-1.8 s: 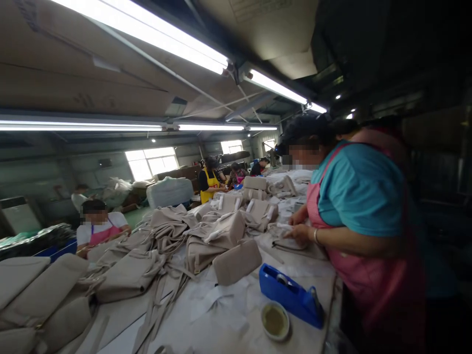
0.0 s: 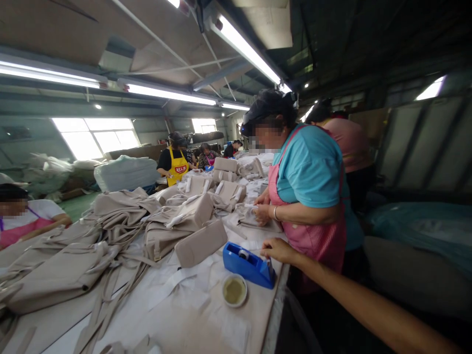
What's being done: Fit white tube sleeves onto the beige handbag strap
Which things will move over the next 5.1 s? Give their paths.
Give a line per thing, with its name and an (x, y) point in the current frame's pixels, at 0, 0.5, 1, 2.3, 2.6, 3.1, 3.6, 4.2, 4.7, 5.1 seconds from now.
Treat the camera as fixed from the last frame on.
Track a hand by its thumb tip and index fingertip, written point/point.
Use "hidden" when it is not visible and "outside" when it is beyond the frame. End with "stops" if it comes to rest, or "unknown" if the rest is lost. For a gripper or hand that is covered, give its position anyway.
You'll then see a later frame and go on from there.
right hand: (262, 254)/(263, 257) (276, 263)/(277, 267) (253, 288)/(255, 291) outside outside outside outside outside outside unknown

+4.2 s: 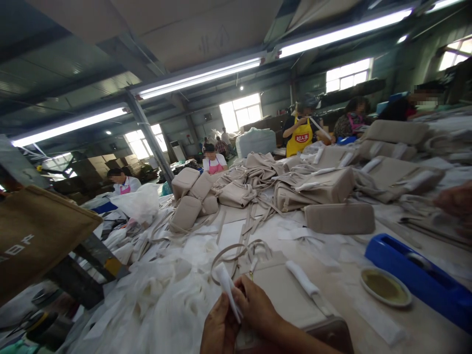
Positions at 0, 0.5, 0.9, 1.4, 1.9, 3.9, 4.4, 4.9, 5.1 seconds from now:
white tube sleeve: (228, 289) (229, 291) (232, 288) (233, 292) (233, 287) hidden hidden (250, 283) (243, 288)
beige handbag with strap: (284, 303) (286, 306) (289, 304) (288, 309) (288, 305) hidden hidden (294, 307) (286, 312)
left hand: (231, 293)/(235, 286) (233, 291)/(237, 288) (235, 287)/(238, 290) (240, 290)/(241, 288) (244, 293)/(241, 287) unknown
right hand: (235, 290)/(236, 293) (240, 312)/(233, 298) (248, 316)/(249, 313) (247, 316)/(241, 317) (249, 317)/(245, 313) (468, 280)/outside outside (454, 319)/(448, 321) (327, 313)/(323, 318)

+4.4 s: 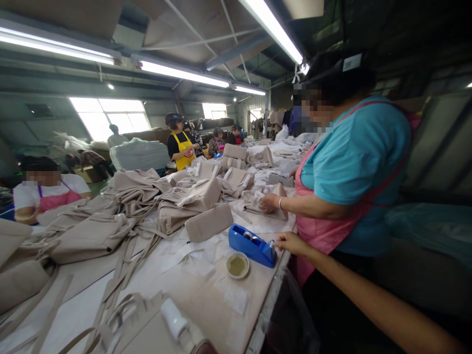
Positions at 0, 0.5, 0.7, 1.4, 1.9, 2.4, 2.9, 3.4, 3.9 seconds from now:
right hand: (277, 243)/(279, 248) (256, 272)/(256, 274) outside outside outside outside outside outside outside

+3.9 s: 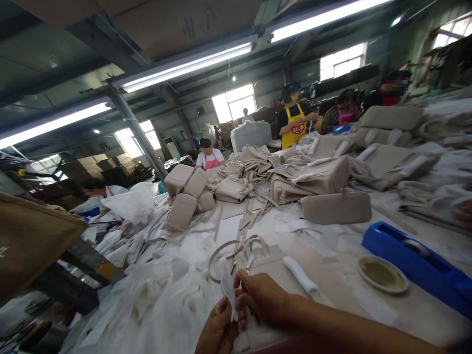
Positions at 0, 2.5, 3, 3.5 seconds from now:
white tube sleeve: (229, 286) (239, 289) (238, 296) (238, 295)
beige handbag with strap: (277, 295) (269, 275) (272, 310) (280, 313)
left hand: (238, 302)/(239, 295) (238, 316)/(241, 320) (231, 291)/(239, 292) (238, 277)/(242, 282)
right hand: (245, 298)/(235, 288) (238, 289)/(248, 291) (240, 291)/(247, 289) (251, 286)/(247, 278)

